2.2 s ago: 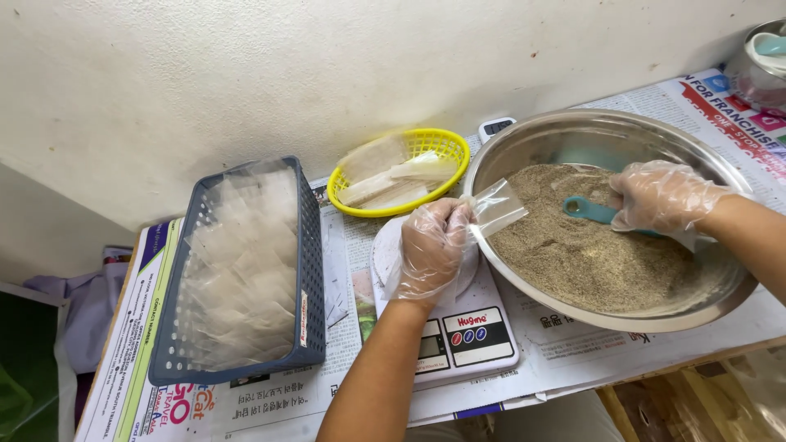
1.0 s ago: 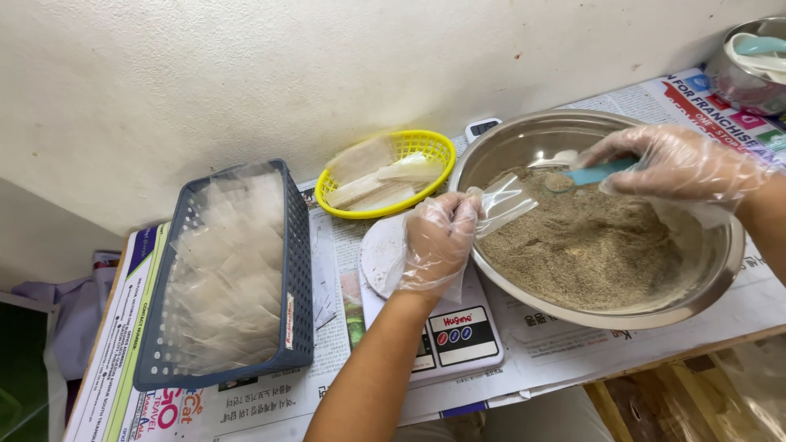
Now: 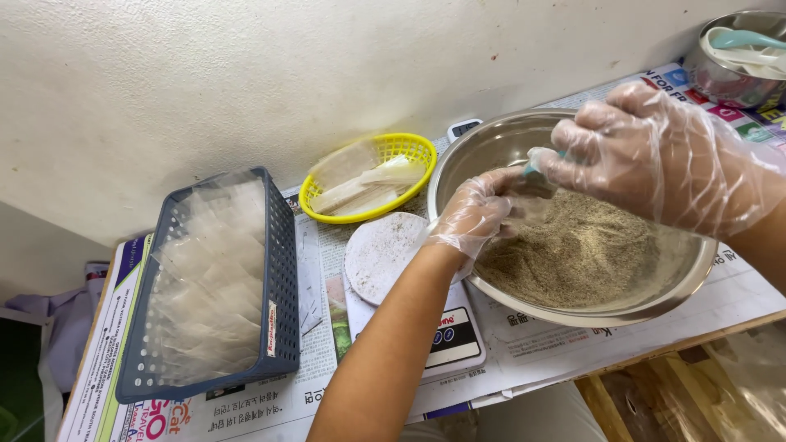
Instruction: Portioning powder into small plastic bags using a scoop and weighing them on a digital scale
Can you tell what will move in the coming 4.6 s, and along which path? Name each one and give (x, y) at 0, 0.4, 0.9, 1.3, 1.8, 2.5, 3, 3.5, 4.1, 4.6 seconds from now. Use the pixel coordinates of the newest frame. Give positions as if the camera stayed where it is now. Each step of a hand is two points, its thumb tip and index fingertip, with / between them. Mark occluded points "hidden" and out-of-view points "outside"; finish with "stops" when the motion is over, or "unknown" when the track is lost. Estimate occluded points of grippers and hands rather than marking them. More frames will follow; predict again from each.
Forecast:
teal plastic measuring scoop: (560, 157) (565, 158) (560, 155) (614, 95) (565, 209) (581, 207) (592, 204) stops
small clear plastic bag: (526, 194) (532, 194) (530, 195) (545, 179) (507, 162) (387, 214) (393, 255) (391, 254) (393, 249) (400, 268)
left hand: (507, 211)/(538, 166) (545, 206)/(544, 170) (547, 211)/(548, 185) (567, 227)/(569, 196) (533, 207)/(520, 163) (375, 211)/(357, 193) (375, 245)/(363, 223) (362, 254)/(370, 237) (381, 279)/(374, 236) (393, 274)/(374, 238)
right hand: (608, 160)/(541, 152) (596, 150)/(552, 159) (586, 147)/(545, 155) (629, 97)/(596, 80) (569, 207)/(556, 176) (393, 201)/(381, 192) (398, 229)/(389, 204) (403, 220)/(406, 204) (405, 230)/(397, 204) (404, 232)/(396, 212)

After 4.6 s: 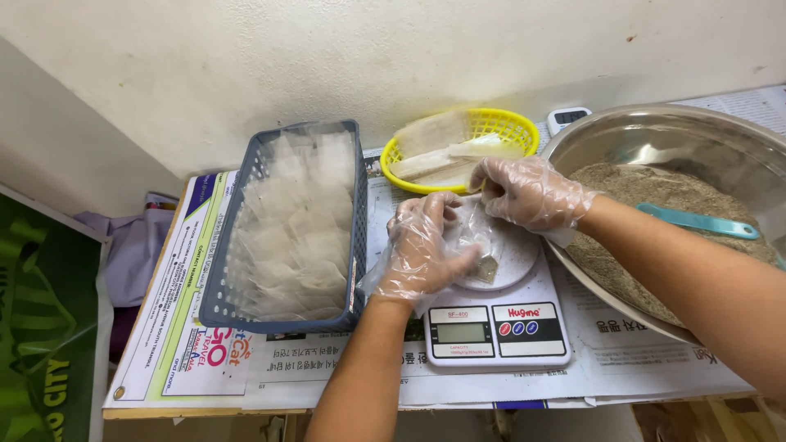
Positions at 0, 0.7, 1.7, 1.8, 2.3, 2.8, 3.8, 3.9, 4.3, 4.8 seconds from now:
small clear plastic bag: (481, 247) (480, 246) (485, 242) (484, 242) (473, 225) (398, 149) (276, 208) hidden hidden hidden
left hand: (472, 252)/(459, 211) (484, 272)/(469, 222) (490, 266)/(474, 215) (491, 266)/(474, 216) (491, 245)/(454, 197) (448, 205)/(427, 192) (453, 215)/(424, 189) (452, 216)/(425, 188) (443, 222)/(432, 191) (448, 225)/(440, 195)
right hand: (488, 211)/(481, 189) (482, 218)/(487, 202) (498, 230)/(484, 198) (499, 226)/(486, 198) (498, 198)/(479, 186) (392, 118)/(388, 121) (278, 186)/(281, 196) (292, 189)/(282, 191) (460, 99)/(469, 112) (483, 151)/(491, 145)

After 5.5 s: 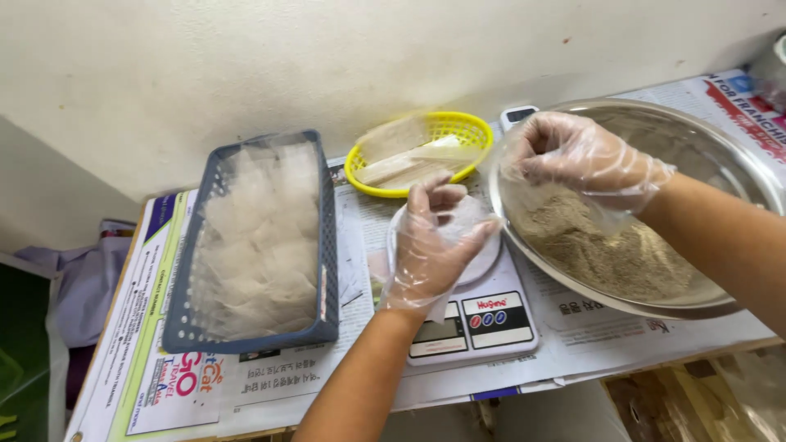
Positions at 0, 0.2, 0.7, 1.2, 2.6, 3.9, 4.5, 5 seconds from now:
teal plastic measuring scoop: hidden hidden hidden hidden (610, 178) (673, 273) (624, 274) (604, 172)
small clear plastic bag: (506, 166) (537, 166) (565, 208) (580, 207) (541, 213) (545, 222) (542, 220) (539, 215)
left hand: (492, 224)/(449, 174) (546, 211)/(482, 145) (556, 229)/(533, 158) (578, 213)/(574, 194) (517, 211)/(528, 223) (522, 219)/(534, 225) (520, 218)/(530, 226) (513, 213)/(525, 224)
right hand: (514, 174)/(510, 159) (531, 184)/(540, 171) (586, 204)/(585, 208) (599, 192)/(578, 194) (627, 174)/(612, 178) (729, 226)/(675, 236) (625, 239)/(630, 248) (620, 155)/(630, 176)

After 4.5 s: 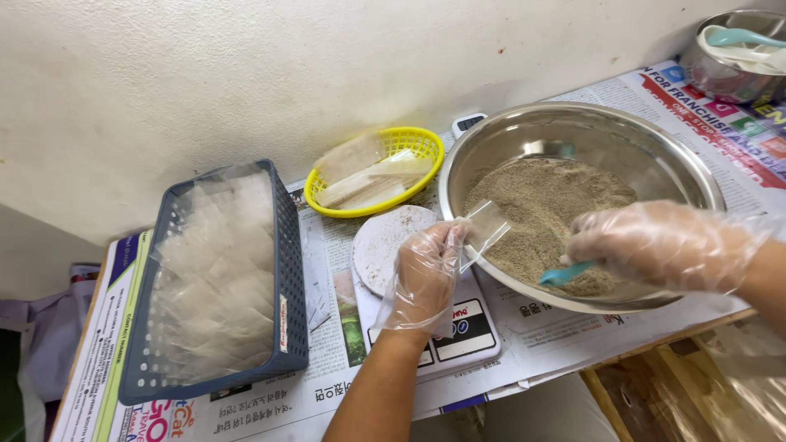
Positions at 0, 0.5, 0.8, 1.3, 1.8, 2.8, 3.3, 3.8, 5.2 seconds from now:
teal plastic measuring scoop: (572, 270) (550, 175) (526, 197) (527, 236) (485, 211) (605, 202) (616, 195) (663, 149) (626, 168)
small clear plastic bag: (481, 228) (479, 226) (469, 220) (471, 219) (467, 215) (481, 223) (521, 208) (548, 184) (521, 178)
left hand: (460, 229)/(472, 235) (453, 224)/(467, 234) (441, 216)/(455, 227) (439, 220)/(456, 234) (432, 219)/(448, 236) (447, 222)/(461, 243) (490, 199)/(498, 219) (509, 173)/(518, 194) (508, 183)/(514, 165)
right hand: (564, 238)/(574, 245) (556, 156)/(568, 175) (509, 168)/(524, 178) (540, 213)/(534, 225) (486, 203)/(507, 201) (606, 211)/(577, 194) (610, 200)/(579, 190) (632, 160)/(598, 143) (611, 168)/(584, 156)

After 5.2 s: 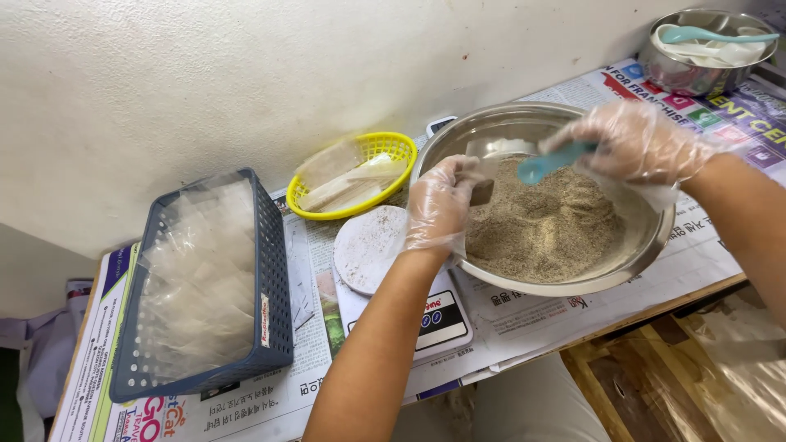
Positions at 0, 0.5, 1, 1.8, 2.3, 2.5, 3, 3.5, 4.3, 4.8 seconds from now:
teal plastic measuring scoop: (562, 157) (547, 209) stops
small clear plastic bag: (480, 173) (492, 158) (488, 178) (374, 202) (380, 240) stops
left hand: (476, 180)/(480, 163) (491, 171)/(492, 156) (513, 205)/(506, 164) (371, 205)/(372, 198) (340, 240)/(335, 221) (339, 249)/(351, 234) (368, 269)/(367, 273) (375, 265)/(367, 248) (386, 283)/(355, 216) (387, 280)/(332, 210)
right hand: (570, 161)/(545, 151) (527, 159)/(511, 125) (485, 151)/(483, 164) (392, 179)/(380, 168) (389, 221)/(389, 203) (389, 211)/(394, 191) (390, 201)/(402, 203) (394, 203)/(396, 195) (385, 216)/(378, 206) (382, 201)/(398, 199)

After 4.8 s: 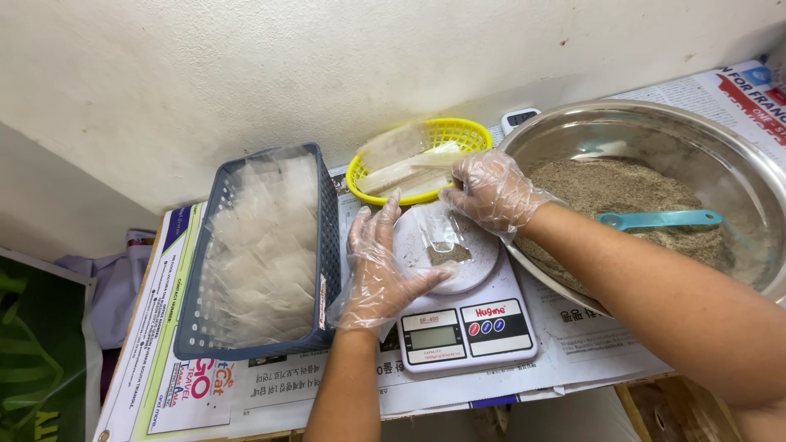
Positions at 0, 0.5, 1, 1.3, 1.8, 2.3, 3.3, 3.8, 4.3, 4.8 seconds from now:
small clear plastic bag: (443, 236) (443, 236) (429, 223) (428, 222) (270, 210) (257, 233) (269, 226) (267, 221) (258, 220) (283, 230)
left hand: (444, 276)/(395, 195) (452, 270)/(404, 193) (432, 239)/(430, 234) (415, 228)/(410, 227) (393, 230)/(385, 214) (389, 239)/(366, 238) (404, 231)/(384, 231) (410, 231)/(392, 231) (418, 232)/(402, 236) (408, 238)/(394, 239)
right hand: (445, 191)/(462, 191) (441, 200)/(457, 200) (441, 216)/(436, 185) (442, 207)/(434, 200) (290, 166)/(287, 187) (276, 204)/(270, 218) (269, 205)/(264, 210) (278, 206)/(266, 207) (279, 200)/(263, 204) (297, 207)/(281, 213)

